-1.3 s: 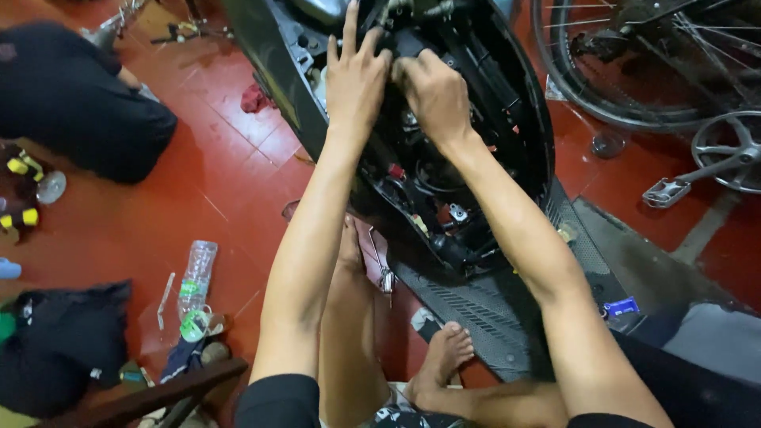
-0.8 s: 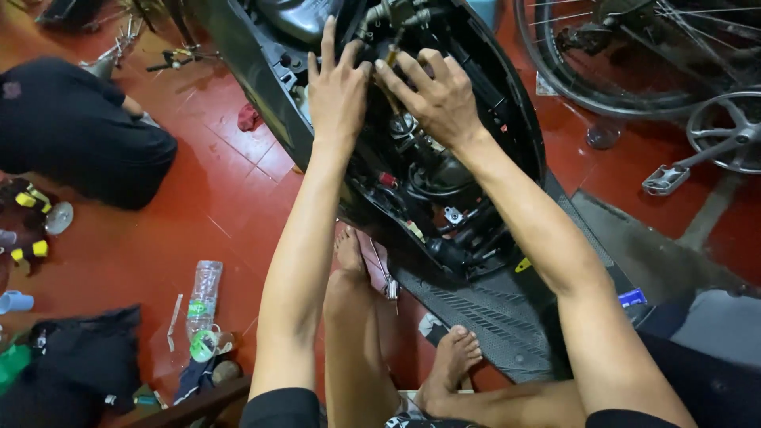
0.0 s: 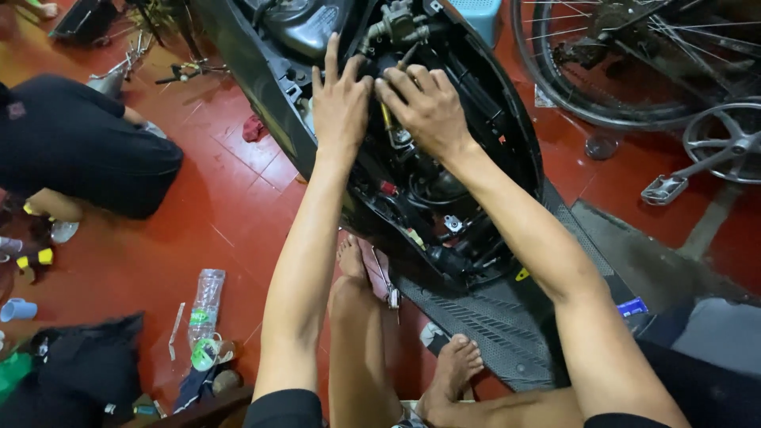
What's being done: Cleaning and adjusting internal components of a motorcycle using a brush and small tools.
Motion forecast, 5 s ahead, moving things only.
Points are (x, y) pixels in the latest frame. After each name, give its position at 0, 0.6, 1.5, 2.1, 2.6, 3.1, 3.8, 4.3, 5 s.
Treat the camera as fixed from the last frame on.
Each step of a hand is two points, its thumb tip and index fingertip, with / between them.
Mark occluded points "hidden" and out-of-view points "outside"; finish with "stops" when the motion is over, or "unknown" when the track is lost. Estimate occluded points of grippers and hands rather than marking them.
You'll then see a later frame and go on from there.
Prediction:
right hand: (392, 89)/(378, 79) (388, 92)/(379, 81) (372, 92)/(386, 96) (378, 82)/(403, 108) (381, 85)/(377, 78) (378, 93)/(395, 83) (376, 94)/(382, 98) (377, 99)/(384, 100) (378, 87)/(378, 85)

